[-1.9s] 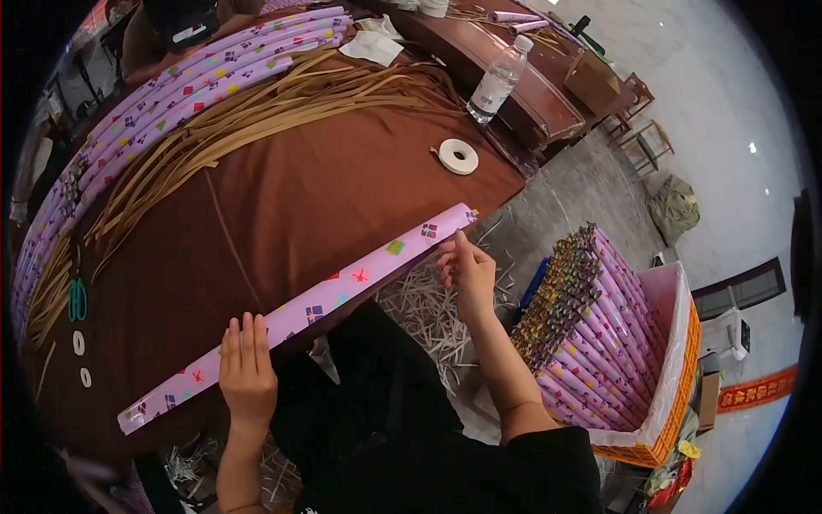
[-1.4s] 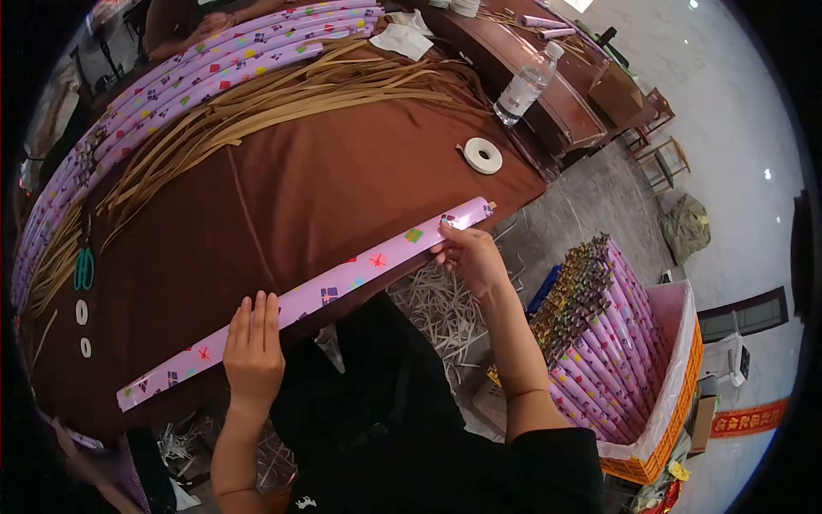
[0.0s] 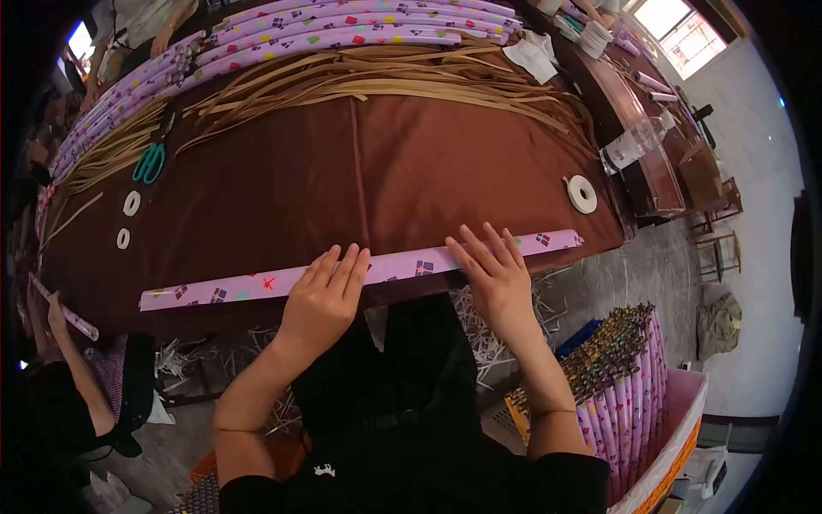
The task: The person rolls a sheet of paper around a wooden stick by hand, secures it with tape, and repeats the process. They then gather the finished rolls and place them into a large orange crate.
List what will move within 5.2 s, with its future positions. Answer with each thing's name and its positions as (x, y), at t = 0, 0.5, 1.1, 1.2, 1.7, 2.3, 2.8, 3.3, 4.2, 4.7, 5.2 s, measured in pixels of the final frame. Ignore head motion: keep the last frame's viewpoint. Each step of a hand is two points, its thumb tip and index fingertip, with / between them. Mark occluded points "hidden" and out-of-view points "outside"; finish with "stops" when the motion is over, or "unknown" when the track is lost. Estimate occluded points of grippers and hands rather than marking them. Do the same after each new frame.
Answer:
purple patterned paper roll: (370, 270) (378, 265) (376, 264) (377, 264) (413, 259) (413, 254) (415, 254) (408, 254) (352, 264) (320, 269) (309, 271)
left hand: (350, 278)/(361, 252) (358, 276)/(364, 245) (383, 279)/(361, 229) (376, 264)/(352, 220) (422, 255)/(404, 214) (417, 252)/(402, 208) (418, 249)/(401, 206) (417, 252)/(400, 206) (454, 243)/(428, 203) (302, 263)/(268, 232) (256, 268)/(226, 245)
right hand: (471, 270)/(450, 238) (457, 276)/(446, 242) (443, 290)/(430, 259) (441, 293)/(430, 259) (436, 283)/(445, 234) (529, 259)/(550, 223) (421, 302)/(443, 238) (551, 259)/(579, 229) (482, 237)/(485, 213) (485, 235)/(488, 212) (494, 234)/(496, 211)

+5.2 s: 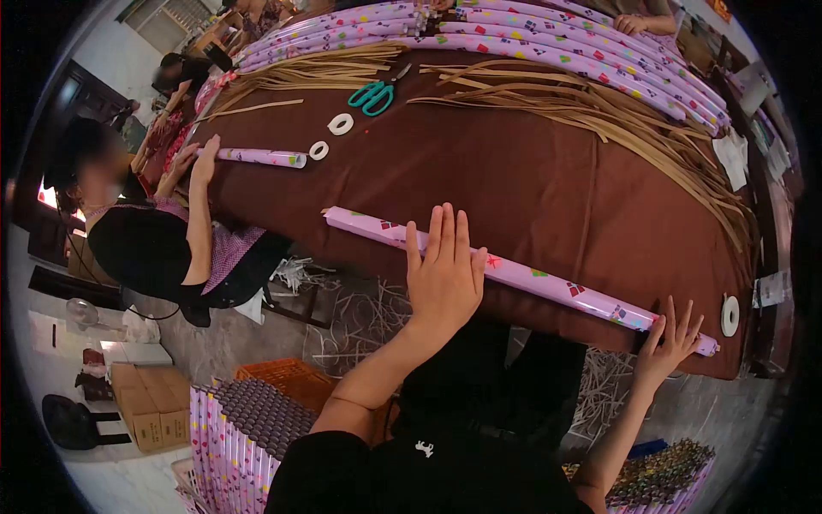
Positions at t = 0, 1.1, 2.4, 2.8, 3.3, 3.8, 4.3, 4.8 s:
purple patterned paper roll: (516, 275) (518, 275) (567, 290) (602, 302) (584, 327) (595, 372) (604, 357) (632, 255)
left hand: (477, 249)/(457, 214) (367, 219)/(360, 184) (390, 221)/(397, 193) (389, 222)/(394, 195) (466, 281)/(497, 244) (586, 380)/(614, 366) (609, 349)/(622, 331) (633, 142)/(623, 86)
right hand: (663, 318)/(673, 299) (675, 311)/(680, 294) (649, 345)/(690, 315) (674, 345)/(703, 311) (675, 388)/(702, 374) (616, 417)/(622, 413) (605, 419)/(620, 415) (591, 435)/(605, 422)

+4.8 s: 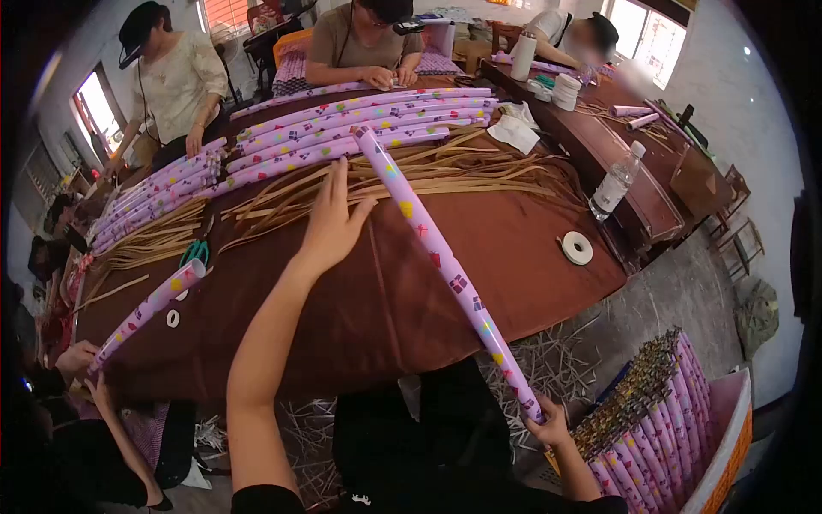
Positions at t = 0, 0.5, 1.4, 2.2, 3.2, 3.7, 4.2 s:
purple patterned paper roll: (452, 272) (436, 279) (421, 291) (403, 303) (388, 304) stops
purple patterned paper roll: (144, 312) (144, 312) (212, 321) (322, 265) (374, 279) (374, 285) (378, 289)
left hand: (370, 200)/(346, 161) (401, 227)/(413, 212) (365, 226)/(383, 213) (350, 220)/(359, 221) (350, 218)/(362, 208) (356, 222)/(367, 210) (349, 220)/(360, 208)
right hand: (524, 420)/(529, 403) (504, 424)/(513, 407) (283, 300)/(275, 287) (500, 357)/(490, 343) (506, 422)/(501, 415) stops

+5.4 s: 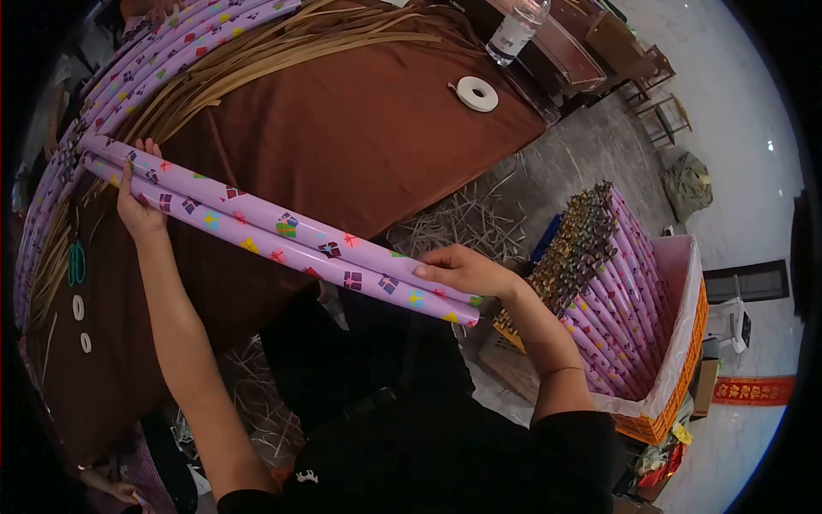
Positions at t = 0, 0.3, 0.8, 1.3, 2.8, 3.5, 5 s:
purple patterned paper roll: (270, 248) (270, 244) (271, 245) (272, 241) (204, 217) (184, 226) (205, 223)
purple patterned paper roll: (283, 224) (281, 220) (285, 219) (286, 217) (208, 190) (216, 185) (210, 189)
left hand: (129, 162)/(138, 145) (131, 164)/(138, 152) (132, 165)/(138, 154) (135, 163)/(142, 150) (119, 153)/(134, 128) (113, 155)/(129, 126) (87, 189)/(120, 112)
right hand: (422, 275)/(412, 274) (437, 268)/(422, 266) (473, 281)/(451, 264) (465, 260)/(434, 258) (443, 281)/(417, 270) (420, 318)/(408, 305) (405, 336)/(386, 321)

